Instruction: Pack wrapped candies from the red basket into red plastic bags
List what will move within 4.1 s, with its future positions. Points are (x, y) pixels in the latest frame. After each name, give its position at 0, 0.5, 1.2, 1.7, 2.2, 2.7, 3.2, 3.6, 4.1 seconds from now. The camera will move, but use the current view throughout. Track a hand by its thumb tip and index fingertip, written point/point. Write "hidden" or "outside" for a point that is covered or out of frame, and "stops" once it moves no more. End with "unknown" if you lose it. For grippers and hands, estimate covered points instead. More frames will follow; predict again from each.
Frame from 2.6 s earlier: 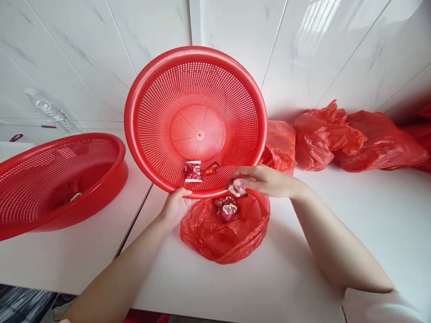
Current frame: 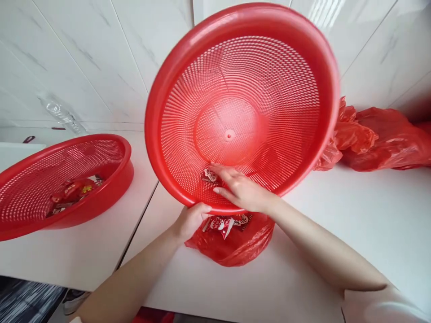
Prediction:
large red perforated basket: (239, 112) (197, 116) (206, 100) (281, 39) (305, 31) (250, 59) outside (12, 224) (11, 204)
smaller red perforated basket: (59, 183) (59, 183) (59, 183) (37, 189) (95, 146) (183, 156) (183, 150) (182, 146) (193, 141)
dark red candy packet: (211, 175) (238, 180) (239, 221) stops
left hand: (211, 204)/(219, 183) (195, 188)/(205, 176) (197, 196)/(204, 181) (118, 186)/(107, 181) (140, 174)/(143, 160) (183, 176)/(191, 171) unknown
right hand: (218, 190)/(207, 173) (234, 174)/(226, 170) (253, 160)/(263, 144) (300, 133)/(327, 112) (315, 130)/(340, 108) (284, 145)/(305, 123) (111, 261)/(127, 216) (109, 226)/(117, 199) unknown

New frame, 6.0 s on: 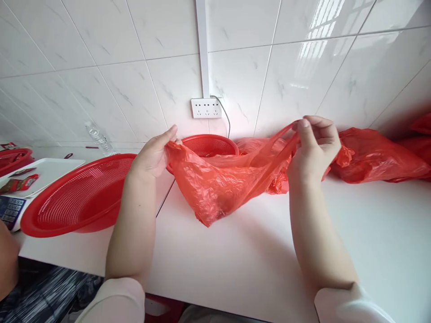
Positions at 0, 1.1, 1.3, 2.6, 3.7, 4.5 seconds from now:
red plastic bag: (222, 184) (224, 196) (224, 196) (234, 205) (226, 195) (323, 215)
left hand: (175, 127)/(170, 146) (234, 162)/(231, 176) (229, 157)/(235, 168) (227, 177)/(229, 178) (191, 175)/(192, 181) (194, 167)/(194, 166)
right hand: (298, 123)/(300, 122) (239, 166)/(237, 153) (240, 166)/(243, 162) (254, 167)/(255, 172) unknown

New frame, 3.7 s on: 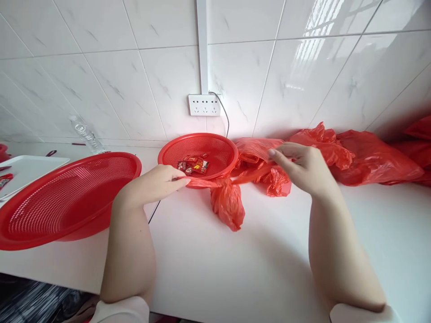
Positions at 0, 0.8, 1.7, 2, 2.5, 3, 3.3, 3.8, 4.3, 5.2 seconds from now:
red plastic bag: (228, 202) (328, 222) hidden hidden hidden hidden hidden hidden hidden hidden
red plastic bag: hidden (260, 168) (260, 168) (268, 161) (228, 156) (188, 142) (218, 164) (230, 173) (247, 166) (233, 209)
crumpled red plastic bag: hidden hidden hidden (285, 166) (258, 198) (275, 152) (289, 132) stops
left hand: (189, 180)/(190, 185) (192, 170)/(191, 168) (207, 181)/(208, 179) (218, 181)/(219, 179) (233, 162)/(234, 155) (195, 144)/(200, 162) (220, 160)/(223, 174) (219, 173)/(211, 180) (232, 178)/(234, 181) (226, 216)/(225, 219)

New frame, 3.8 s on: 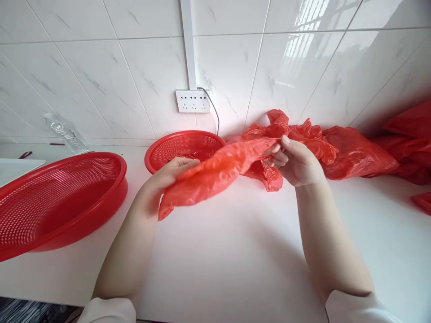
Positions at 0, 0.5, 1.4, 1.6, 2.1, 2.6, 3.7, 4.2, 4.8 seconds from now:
smaller red perforated basket: (185, 153) (185, 153) (185, 153) (185, 153) (185, 153) (185, 153) (189, 159) (187, 147) (205, 143)
red plastic bag: (215, 172) (233, 165) (221, 209) (226, 216) (236, 201) (224, 199) hidden (211, 220) (211, 220)
left hand: (205, 172)/(197, 180) (219, 177)/(222, 180) (214, 217)/(214, 219) (214, 213)/(213, 216) (219, 199)/(219, 201) (198, 205)/(200, 202) (185, 184)/(188, 181) (190, 194)/(194, 192) (199, 201)/(208, 192)
right hand: (280, 137)/(273, 150) (246, 188)/(244, 172) (221, 214)/(230, 219) (224, 207)/(238, 216) (238, 194)/(235, 199) (241, 186)/(241, 185) unknown

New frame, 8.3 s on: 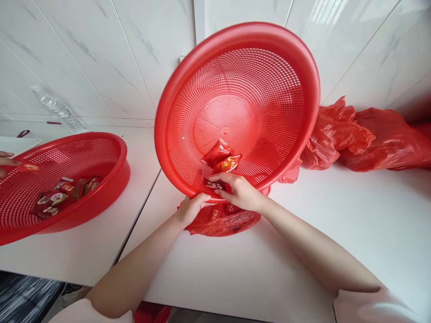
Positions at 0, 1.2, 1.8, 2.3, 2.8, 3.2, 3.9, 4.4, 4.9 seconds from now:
smaller red perforated basket: (236, 113) (236, 111) (242, 122) (231, 120) (233, 119) (221, 107) (216, 106) (179, 91) (202, 97)
maroon candy packet with white lettering: (215, 185) (225, 220) stops
red and gold snack packet: (228, 164) (222, 167) (229, 168) (245, 156) (242, 164) (232, 177) (222, 205) stops
small red and orange candy: hidden hidden (221, 177) (221, 177) (221, 177) (224, 179) (229, 181) (231, 173) (227, 194)
left hand: (210, 195)/(218, 186) (213, 194)/(222, 180) (212, 197)/(223, 188) (209, 193)/(220, 184) (209, 193)/(221, 184) (206, 190)/(217, 181) (204, 188)/(212, 179) (192, 180)/(204, 168) (199, 185)/(209, 173)
right hand: (216, 190)/(207, 179) (221, 185)/(222, 157) (236, 174)/(228, 157) (239, 161)/(235, 158) (234, 170)/(229, 161) (228, 190)/(226, 169) (227, 187)/(216, 180) (233, 174)/(225, 166) (234, 177)/(223, 175)

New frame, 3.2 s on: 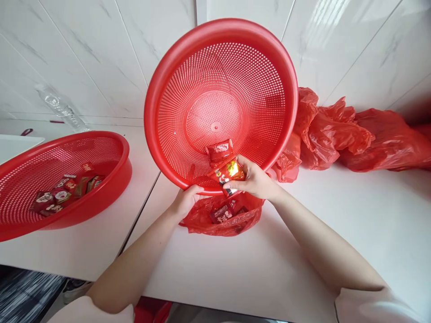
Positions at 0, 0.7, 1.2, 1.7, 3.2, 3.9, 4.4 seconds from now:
smaller red perforated basket: (220, 107) (215, 105) (179, 91) (201, 96) (224, 105) (211, 106) (220, 107)
red and gold snack packet: (230, 175) (219, 203) (219, 203) (219, 203) hidden hidden hidden
small red and orange candy: (223, 178) (228, 180) (229, 171) (225, 192) hidden hidden hidden
shiny red snack packet: (220, 151) (220, 151) (220, 151) (220, 151) (220, 151) (246, 219) (234, 174)
left hand: (205, 188)/(215, 180) (203, 187)/(210, 177) (190, 178)/(203, 167) (198, 183)/(208, 172) (204, 189)/(213, 182) (200, 185)/(211, 183) (201, 186)/(208, 177)
right hand: (226, 188)/(224, 168) (225, 186)/(215, 178) (231, 173)/(223, 165) (233, 176)/(221, 173) (229, 183)/(226, 184) (242, 213)/(245, 221) (238, 164)/(231, 167)

